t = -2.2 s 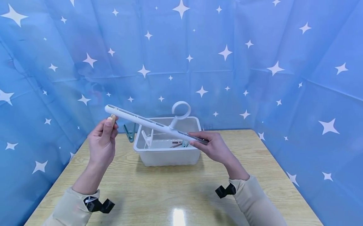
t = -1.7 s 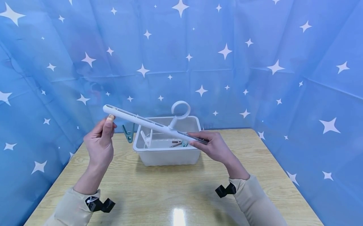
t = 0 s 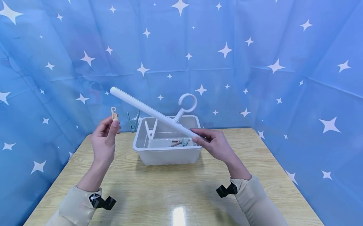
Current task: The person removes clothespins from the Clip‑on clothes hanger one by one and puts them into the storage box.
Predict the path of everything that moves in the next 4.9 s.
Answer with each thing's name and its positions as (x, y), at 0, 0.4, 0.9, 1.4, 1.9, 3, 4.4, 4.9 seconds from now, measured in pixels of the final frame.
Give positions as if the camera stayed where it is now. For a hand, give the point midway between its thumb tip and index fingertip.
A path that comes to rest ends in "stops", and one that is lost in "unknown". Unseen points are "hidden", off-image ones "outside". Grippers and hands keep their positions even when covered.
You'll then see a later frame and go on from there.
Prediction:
beige clothespin: (115, 117) (118, 119) (121, 122) (123, 122) (130, 122) (139, 127) hidden hidden
left hand: (122, 120) (124, 120) (126, 121) (130, 122) (135, 124) (145, 131) (145, 131) (142, 130)

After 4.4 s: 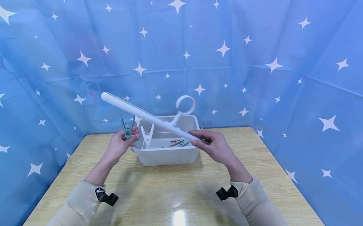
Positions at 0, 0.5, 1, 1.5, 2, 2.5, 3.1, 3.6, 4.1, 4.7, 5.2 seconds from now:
teal clothespin: (128, 130) (128, 130) (129, 128) (129, 129) (128, 130) (127, 130) (127, 131) (126, 130) (127, 129) (128, 123) (128, 122)
left hand: (143, 132) (139, 130) (135, 130) (133, 126) (131, 124) (131, 122) (132, 123) (130, 124) (132, 125) (134, 124) (135, 124)

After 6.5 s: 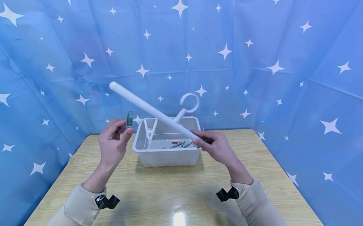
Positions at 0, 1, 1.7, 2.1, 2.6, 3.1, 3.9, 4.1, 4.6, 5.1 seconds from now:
teal clothespin: (129, 121) (131, 122) (137, 125) (142, 126) (144, 127) (146, 129) (145, 140) (156, 145) stops
left hand: (137, 124) (138, 124) (141, 127) (145, 128) (147, 130) (150, 133) (149, 132) (148, 131) (146, 129) (145, 125)

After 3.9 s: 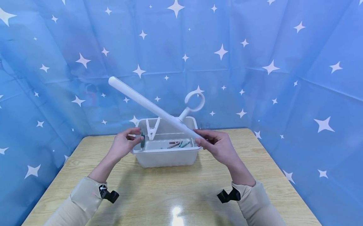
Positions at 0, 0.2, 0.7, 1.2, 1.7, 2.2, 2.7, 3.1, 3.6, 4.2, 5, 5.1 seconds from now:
white plastic clip-on hanger: (177, 122) (176, 122) (175, 122) (175, 122) (175, 122) (174, 122) (174, 123) (172, 125) (171, 125) stops
teal clothespin: (143, 141) (154, 146) stops
left hand: (146, 133) (145, 132) (143, 130) (142, 126) (144, 125) (148, 125) (152, 126) (154, 127) stops
right hand: (200, 136) (200, 136) (198, 136) (198, 135) (198, 136) (197, 136) (197, 136) (196, 137) (195, 138) stops

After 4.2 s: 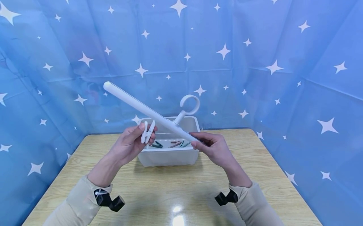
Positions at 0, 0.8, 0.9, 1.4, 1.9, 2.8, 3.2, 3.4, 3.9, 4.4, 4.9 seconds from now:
white plastic clip-on hanger: (172, 126) (171, 127) (171, 127) (171, 127) (170, 127) (175, 120) (178, 119) stops
white clothespin: (147, 134) (146, 133) (147, 133) (150, 126) (148, 126) (147, 123) (145, 121) (144, 120) stops
left hand: (153, 129) (154, 129) (155, 129) (156, 128) (155, 128) (152, 125) (151, 124) (151, 123) stops
right hand: (195, 139) (195, 140) (195, 140) (195, 140) (195, 139) (197, 136) (199, 135) stops

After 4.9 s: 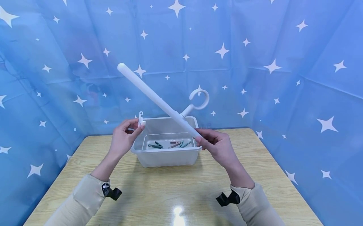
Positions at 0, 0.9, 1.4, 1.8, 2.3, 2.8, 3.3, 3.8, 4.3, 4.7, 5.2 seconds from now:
white plastic clip-on hanger: (179, 118) (180, 118) (180, 119) (178, 119) (177, 120) (174, 120) (174, 122) (172, 125) (168, 131) (166, 133) (167, 134)
left hand: (147, 123) (149, 127) (148, 128) (147, 127) (147, 128) (152, 132) (155, 135) (159, 132) (161, 126) (161, 129) (163, 132)
right hand: (201, 135) (202, 135) (201, 136) (200, 136) (199, 136) (197, 136) (197, 136) (196, 138) (193, 141) stops

